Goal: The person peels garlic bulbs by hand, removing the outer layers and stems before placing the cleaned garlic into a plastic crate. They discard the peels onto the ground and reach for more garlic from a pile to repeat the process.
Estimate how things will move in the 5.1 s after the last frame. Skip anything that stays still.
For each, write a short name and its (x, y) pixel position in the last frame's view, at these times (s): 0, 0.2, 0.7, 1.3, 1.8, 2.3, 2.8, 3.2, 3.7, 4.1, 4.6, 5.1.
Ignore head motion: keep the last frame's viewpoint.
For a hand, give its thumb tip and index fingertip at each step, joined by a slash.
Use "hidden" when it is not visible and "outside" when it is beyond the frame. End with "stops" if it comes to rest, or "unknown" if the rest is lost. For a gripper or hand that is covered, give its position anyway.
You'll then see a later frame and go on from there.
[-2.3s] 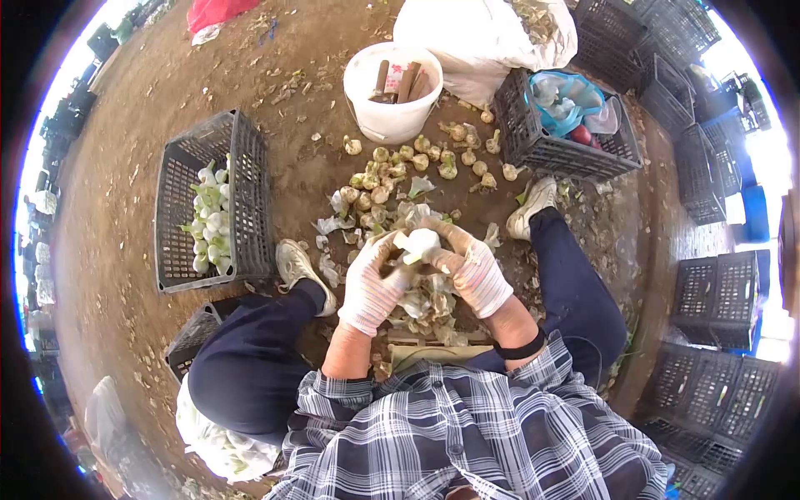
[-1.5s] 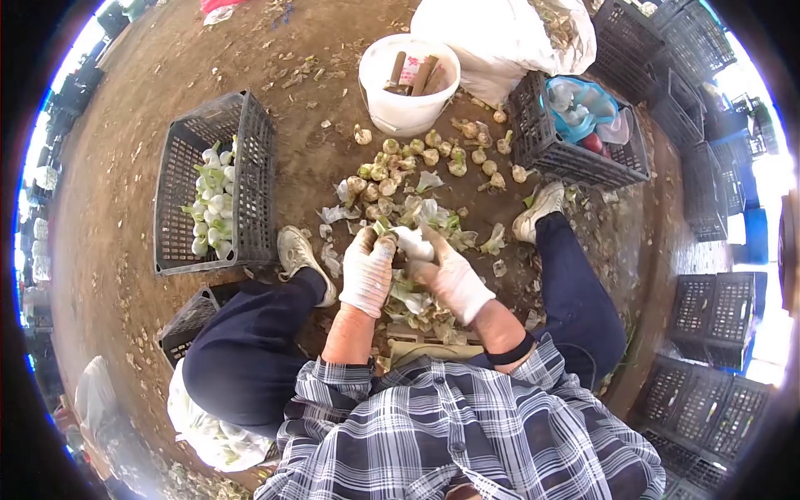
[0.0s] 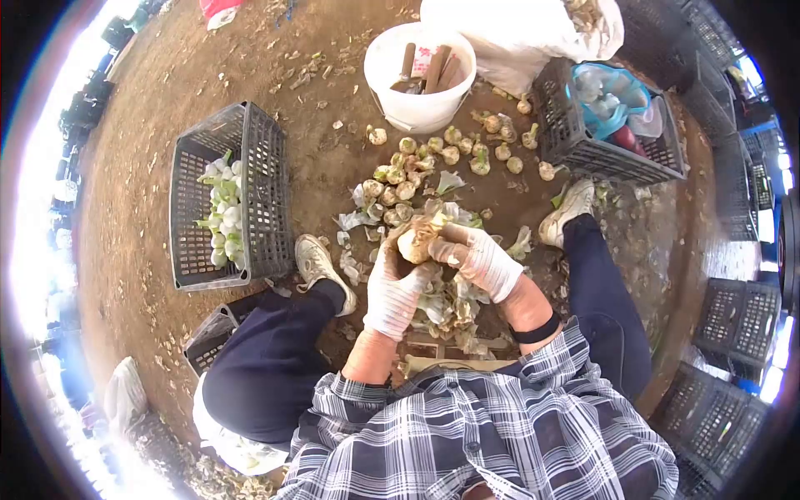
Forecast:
garlic bulb: (416, 241) (423, 266) (436, 293) (434, 281) (428, 275) (442, 279) (440, 272) (443, 266) (228, 178) hidden hidden hidden
garlic bulb: (546, 170) (546, 170) (546, 170) (546, 170) (546, 170) (546, 170) (546, 170) (546, 170) (546, 168) (522, 181) (433, 261) (442, 290)
left hand: (435, 263)/(412, 228) (433, 280)/(403, 239) (441, 311)/(423, 265) (419, 289)/(439, 263) (442, 294)/(421, 247) (431, 290)/(430, 278) (416, 270)/(421, 267) (379, 245)/(376, 235) (228, 201)/(260, 195) (413, 225)/(409, 223) (452, 276)/(420, 237) (459, 308)/(440, 262)
right hand: (430, 246)/(417, 232) (434, 261)/(426, 248) (452, 300)/(433, 289) (455, 282)/(445, 274) (462, 282)/(462, 249) (455, 290)/(446, 261) (448, 285)/(443, 250) (450, 285)/(436, 257) (542, 178)/(552, 163) (527, 177)/(528, 178) (440, 257)/(439, 243) (465, 286)/(451, 276)

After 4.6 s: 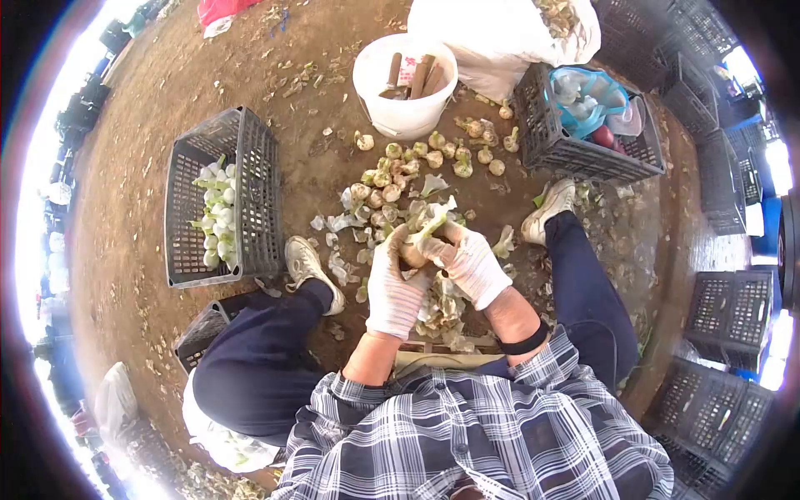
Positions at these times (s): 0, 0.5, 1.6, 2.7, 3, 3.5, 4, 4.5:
garlic bulb: (415, 249) (424, 276) (442, 267) (426, 258) (415, 238) hidden hidden hidden
garlic bulb: (391, 192) (391, 192) (391, 192) (391, 192) (391, 192) (388, 190) (385, 235) (416, 259)
left hand: (434, 264)/(403, 228) (439, 287)/(420, 246) (450, 292)/(429, 245) (332, 237)/(344, 230) (369, 246)/(371, 241) (363, 243)/(373, 245) (388, 235)/(383, 223) (431, 281)/(406, 234)
right hand: (421, 242)/(420, 231) (444, 267)/(432, 259) (460, 271)/(440, 249) (435, 277)/(416, 257) (421, 257)/(409, 238) (386, 194)/(385, 188) (401, 237)/(393, 221) (426, 254)/(418, 250)

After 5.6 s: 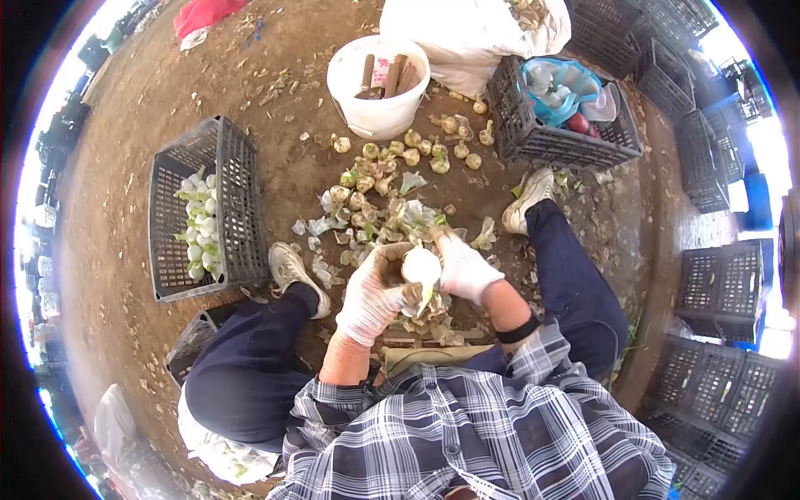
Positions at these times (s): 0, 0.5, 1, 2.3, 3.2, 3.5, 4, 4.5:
garlic bulb: hidden hidden hidden (356, 220) (349, 233) (381, 239) (396, 259) (397, 258)
left hand: (423, 285)/(409, 242) (403, 270)/(404, 251) (394, 259)/(393, 257) (332, 243)/(328, 244) (357, 236)/(348, 228) (392, 254)/(370, 224) (407, 271)/(395, 245) (405, 271)/(398, 241)
right hand: (430, 262)/(433, 227) (431, 268)/(418, 237) (419, 260)/(408, 230) (364, 218)/(363, 214) (373, 242)/(355, 220) (384, 231)/(381, 224) (418, 253)/(404, 247) (420, 264)/(416, 250)

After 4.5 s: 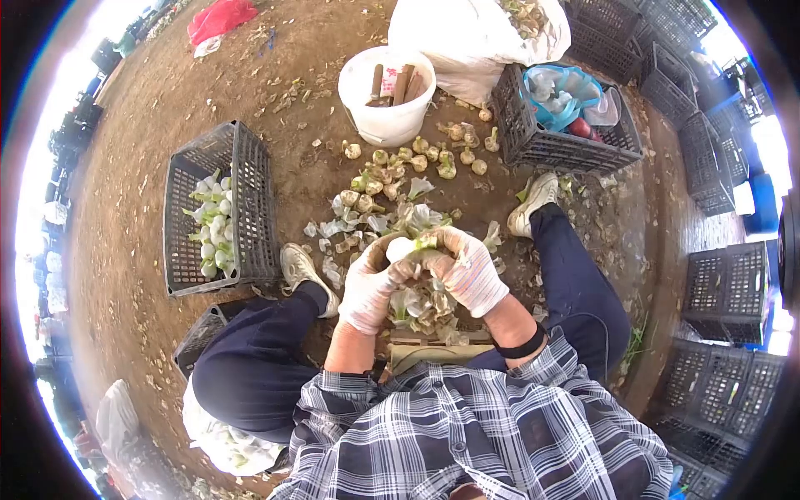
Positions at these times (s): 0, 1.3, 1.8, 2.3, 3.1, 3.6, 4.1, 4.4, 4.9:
garlic bulb: (401, 250) (388, 238) hidden hidden hidden hidden hidden hidden hidden
garlic bulb: (364, 203) (364, 203) (360, 199) (363, 229) (387, 246) (388, 250) (384, 244) (404, 266) (404, 243)
left hand: (409, 260)/(403, 236) (393, 237)/(379, 217) (282, 214)/(287, 213) (361, 231)/(343, 210) (406, 264)/(371, 217) (371, 244)/(377, 226) (383, 262)/(375, 222) (396, 277)/(392, 222) (394, 257)/(393, 242)
right hand: (423, 256)/(420, 243) (403, 251)/(395, 234) (359, 201)/(357, 202) (364, 216)/(355, 217) (396, 239)/(389, 234) (399, 245)/(391, 240) (409, 233)/(401, 222) (420, 253)/(420, 236) (419, 254)/(402, 222)

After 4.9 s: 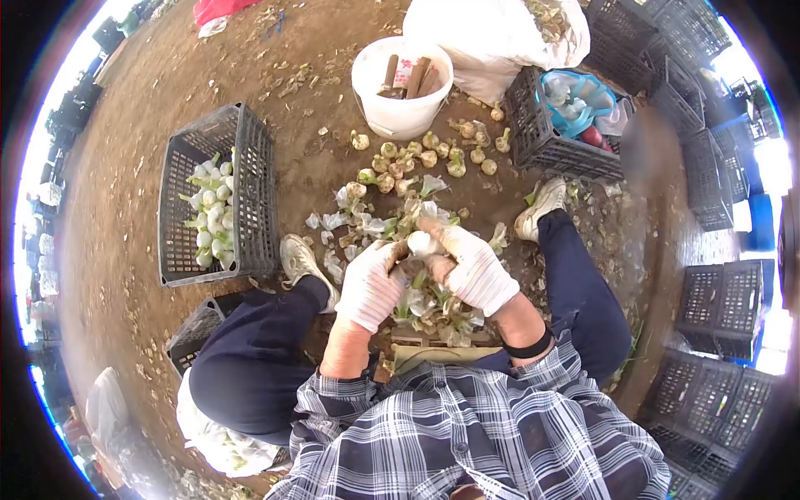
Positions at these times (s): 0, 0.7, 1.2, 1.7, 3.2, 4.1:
garlic bulb: (420, 244) (407, 245) (402, 242) hidden hidden hidden
left hand: (412, 260)/(410, 243) (362, 234)/(370, 232) (389, 235)/(386, 227) (370, 247)/(363, 230) (426, 261)/(414, 233) (412, 271)/(429, 242)
right hand: (438, 258)/(423, 223) (401, 263)/(400, 231) (404, 257)/(394, 219) (406, 162)/(407, 160) (441, 255)/(423, 255) (437, 253)/(430, 246)

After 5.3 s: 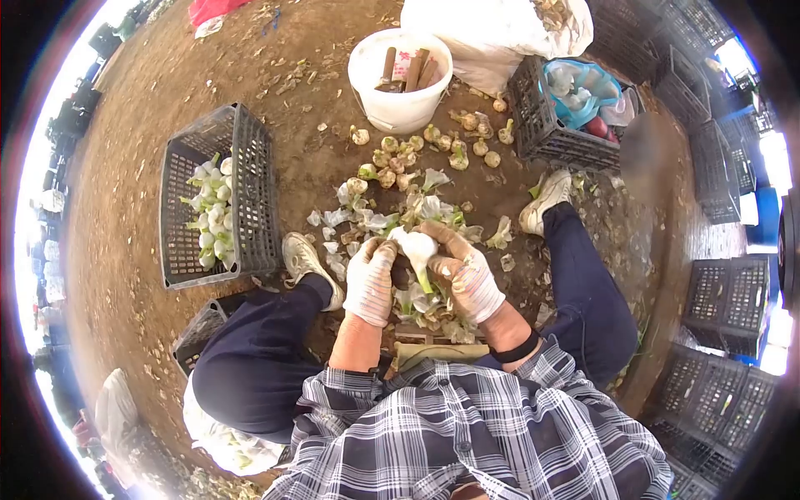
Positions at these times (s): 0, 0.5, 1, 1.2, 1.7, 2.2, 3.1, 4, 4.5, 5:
garlic bulb: hidden hidden hidden (380, 176) (392, 220) (411, 249) (426, 246) (428, 245) (418, 245) (420, 250)
left hand: (389, 241)/(397, 244) (310, 232)/(323, 238) (361, 240)/(361, 235) (356, 226)/(360, 228) (402, 241)/(377, 205) (413, 267)/(390, 223) (424, 262)/(412, 232) (417, 261)/(416, 243) (381, 246)/(392, 247) (416, 267)/(419, 259)
right hand: (433, 258)/(423, 228) (421, 250)/(413, 227) (368, 177)/(371, 169) (381, 181)/(380, 176) (395, 205)/(391, 201) (428, 247)/(410, 230) (446, 255)/(443, 237) (438, 258)/(431, 229) (434, 256)/(425, 220) (433, 264)/(418, 232)

